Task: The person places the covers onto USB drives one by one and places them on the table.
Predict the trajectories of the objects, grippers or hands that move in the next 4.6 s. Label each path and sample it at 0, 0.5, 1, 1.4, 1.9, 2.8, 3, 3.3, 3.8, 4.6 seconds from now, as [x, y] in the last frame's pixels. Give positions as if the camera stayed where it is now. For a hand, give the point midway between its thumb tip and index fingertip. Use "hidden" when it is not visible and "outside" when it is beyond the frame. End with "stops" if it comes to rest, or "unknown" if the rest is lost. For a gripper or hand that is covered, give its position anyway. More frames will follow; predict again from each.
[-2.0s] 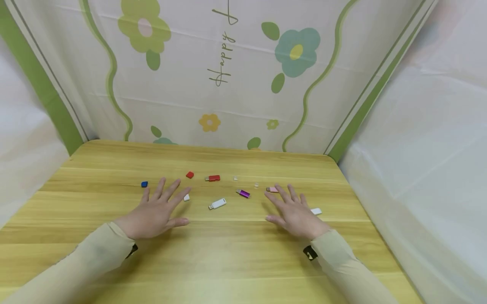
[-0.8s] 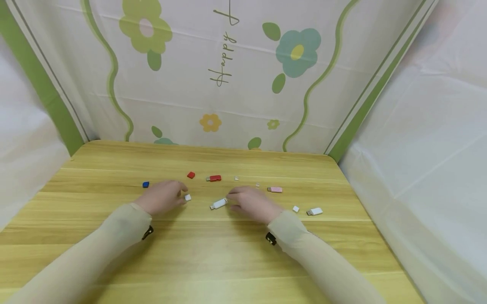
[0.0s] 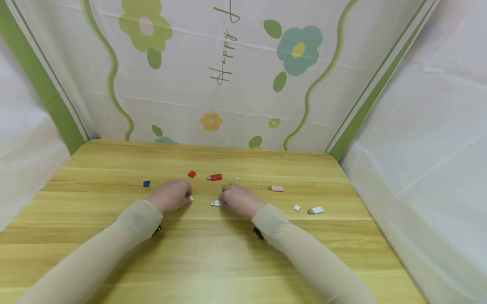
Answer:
long white USB drive: [219, 203] [225, 205] [238, 211] [241, 225] [240, 237] [234, 242] [233, 242] [234, 240] stops
white USB cap: [190, 198] [192, 200] [196, 214] [205, 229] [211, 239] [216, 244] [217, 245] [218, 242] stops
left hand: [189, 202] [187, 205] [194, 222] [203, 235] [208, 244] [213, 250] [214, 250] [216, 248] [218, 248] [221, 246]
right hand: [220, 207] [226, 211] [240, 219] [243, 230] [242, 242] [235, 246] [234, 245] stops

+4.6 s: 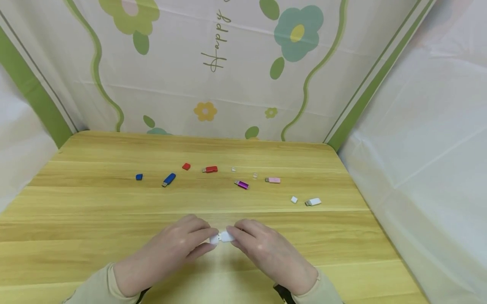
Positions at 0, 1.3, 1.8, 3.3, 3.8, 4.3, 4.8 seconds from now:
long white USB drive: [226, 236] [219, 236] [217, 235] [202, 195] [200, 189] stops
white USB cap: [214, 239] [211, 237] [208, 236] [195, 195] [196, 189] stops
left hand: [215, 244] [211, 242] [209, 241] [195, 200] [194, 194] stops
right hand: [226, 240] [220, 241] [218, 240] [203, 198] [203, 192] stops

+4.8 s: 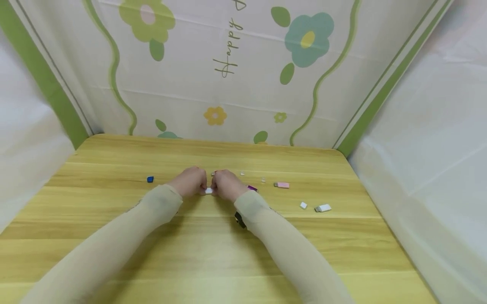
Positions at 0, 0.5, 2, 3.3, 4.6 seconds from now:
blue USB drive: hidden hidden [172, 180] [204, 189] [250, 231]
blue USB cap: [150, 179] [150, 179] [150, 176] [178, 193] [221, 227]
left hand: [204, 193] [204, 193] [151, 181] [178, 199] [222, 234]
right hand: [211, 193] [211, 194] [176, 184] [209, 196] [244, 235]

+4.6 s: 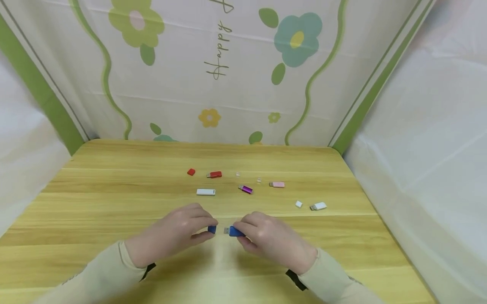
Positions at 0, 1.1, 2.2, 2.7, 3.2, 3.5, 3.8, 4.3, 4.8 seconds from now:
blue USB drive: [235, 231] [231, 236] [221, 236] [216, 235] [211, 236] [210, 238] [207, 237] [206, 232] [212, 223]
blue USB cap: [212, 229] [217, 235] [211, 236] [207, 236] [204, 237] [203, 239] [201, 238] [200, 233] [203, 223]
left hand: [214, 235] [220, 241] [214, 245] [211, 243] [206, 245] [205, 246] [202, 246] [204, 240] [207, 230]
right hand: [236, 236] [230, 240] [222, 240] [216, 239] [213, 240] [212, 241] [209, 241] [210, 236] [211, 228]

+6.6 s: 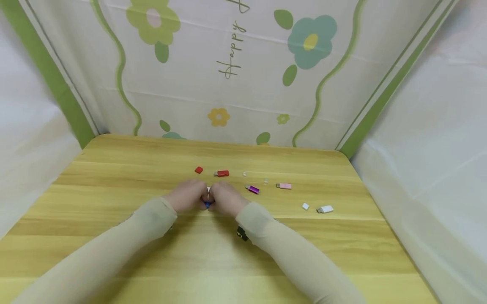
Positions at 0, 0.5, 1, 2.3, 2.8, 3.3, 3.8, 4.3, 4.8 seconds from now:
red USB drive: [222, 173] [222, 173] [222, 173] [223, 172] [221, 172] [227, 171] [251, 188] [264, 209] [262, 226]
red USB cap: [199, 170] [199, 170] [199, 170] [201, 168] [202, 168] [197, 168] [202, 182] [223, 212] [234, 222]
left hand: [201, 208] [201, 205] [202, 209] [199, 173] [200, 171] [196, 174] [204, 188] [219, 218] [230, 225]
right hand: [208, 209] [209, 207] [209, 209] [220, 177] [217, 177] [228, 178] [245, 192] [259, 212] [254, 228]

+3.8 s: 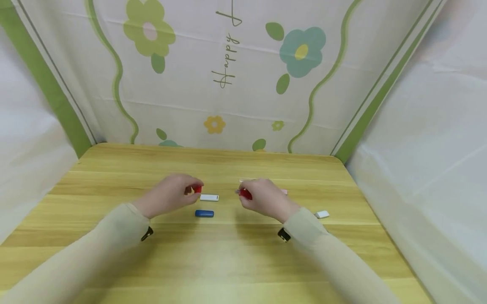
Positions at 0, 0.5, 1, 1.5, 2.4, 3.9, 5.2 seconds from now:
red USB drive: [245, 193] [255, 213] [251, 229] [244, 233] [240, 232] [233, 229] [225, 204]
red USB cap: [197, 188] [215, 217] [223, 226] [227, 233] [230, 233] [224, 229] [217, 204]
left hand: [199, 195] [214, 224] [224, 231] [228, 238] [229, 238] [225, 235] [220, 210]
right hand: [240, 198] [254, 218] [248, 233] [241, 238] [238, 235] [231, 233] [221, 207]

